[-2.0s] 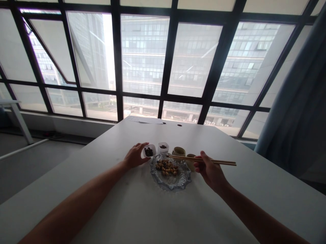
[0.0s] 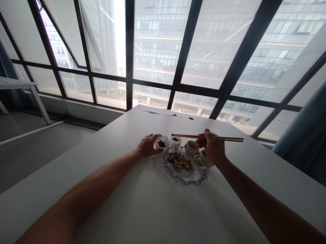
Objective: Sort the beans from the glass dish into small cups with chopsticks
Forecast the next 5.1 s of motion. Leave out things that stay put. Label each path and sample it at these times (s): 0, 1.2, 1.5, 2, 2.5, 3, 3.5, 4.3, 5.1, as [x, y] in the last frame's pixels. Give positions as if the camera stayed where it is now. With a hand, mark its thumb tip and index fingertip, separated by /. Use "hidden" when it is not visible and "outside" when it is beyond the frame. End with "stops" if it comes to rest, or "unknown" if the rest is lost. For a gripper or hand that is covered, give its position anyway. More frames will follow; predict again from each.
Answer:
pair of wooden chopsticks: [208, 138] [212, 161] [211, 161] [207, 159] [217, 153] [235, 159] [197, 158] [196, 151] [230, 163]
right hand: [205, 128]/[199, 136] [200, 155]/[201, 166] [199, 155]/[202, 167] [195, 154]/[198, 165] [208, 145]/[205, 153] [224, 147]/[219, 153] [184, 149]/[184, 157] [187, 144]/[185, 152] [216, 155]/[215, 167]

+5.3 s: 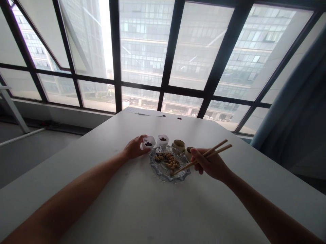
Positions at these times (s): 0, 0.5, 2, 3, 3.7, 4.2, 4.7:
pair of wooden chopsticks: [202, 159] [204, 154] [211, 147] [230, 141] [218, 148] [205, 152] [197, 160]
small beige ceramic cup: [178, 146] [178, 146] [178, 146] [182, 140] [182, 144] [180, 145] [180, 145]
left hand: [149, 149]/[147, 136] [149, 150]/[147, 137] [148, 147]/[143, 134] [180, 148]/[182, 136] [184, 151]/[181, 141] [171, 137]/[167, 131] [144, 131]/[144, 136]
right hand: [191, 150]/[193, 163] [193, 148]/[195, 159] [205, 137]/[201, 147] [227, 129]/[218, 139] [213, 137]/[208, 150] [195, 147]/[195, 157] [186, 156]/[190, 164]

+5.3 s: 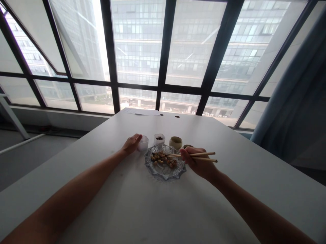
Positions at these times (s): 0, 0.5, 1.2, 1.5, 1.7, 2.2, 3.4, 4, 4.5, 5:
pair of wooden chopsticks: [192, 157] [192, 155] [193, 153] [193, 154] [196, 152] [196, 152] [195, 157] [200, 150] [194, 156] [194, 155]

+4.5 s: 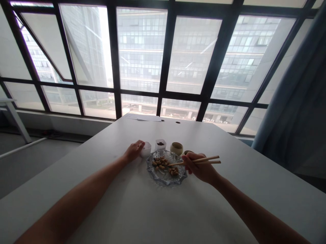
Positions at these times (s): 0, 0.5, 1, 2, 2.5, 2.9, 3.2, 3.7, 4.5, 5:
pair of wooden chopsticks: [195, 162] [195, 160] [200, 153] [213, 149] [190, 146] [177, 149] [166, 152] [168, 150] [188, 155] [189, 159]
left hand: [144, 143]/[145, 146] [144, 142]/[145, 146] [144, 142]/[145, 146] [147, 153]/[146, 142] stops
right hand: [182, 158]/[188, 167] [183, 156]/[189, 166] [191, 146]/[191, 156] [205, 139]/[200, 148] [181, 138]/[180, 148] unknown

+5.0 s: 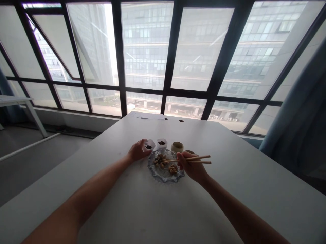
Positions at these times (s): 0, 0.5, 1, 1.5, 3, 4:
pair of wooden chopsticks: [187, 160] [188, 164] [191, 161] [180, 168] [200, 167] [172, 151]
right hand: [177, 155]/[180, 166] [179, 158]/[185, 169] [182, 156]/[182, 164] [171, 162]/[172, 169] [197, 159]/[194, 166] [161, 148]/[164, 153]

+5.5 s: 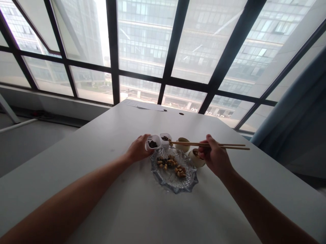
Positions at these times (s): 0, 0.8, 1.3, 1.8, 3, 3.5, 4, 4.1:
pair of wooden chopsticks: [210, 145] [256, 136] [261, 138] [252, 138] [209, 152] [204, 158] [199, 159] [200, 158]
tan bean: [171, 144] [208, 138] [221, 153] hidden hidden hidden hidden hidden
left hand: [153, 150]/[152, 137] [180, 148]/[176, 134] [205, 169]/[199, 151] [203, 167]/[196, 149] [154, 147]/[148, 135] stops
right hand: [206, 133]/[201, 144] [240, 123]/[231, 138] [244, 129]/[243, 144] [236, 127]/[232, 142] [194, 145]/[194, 156] [187, 151]/[190, 165] [183, 153]/[189, 166] [183, 152]/[189, 164]

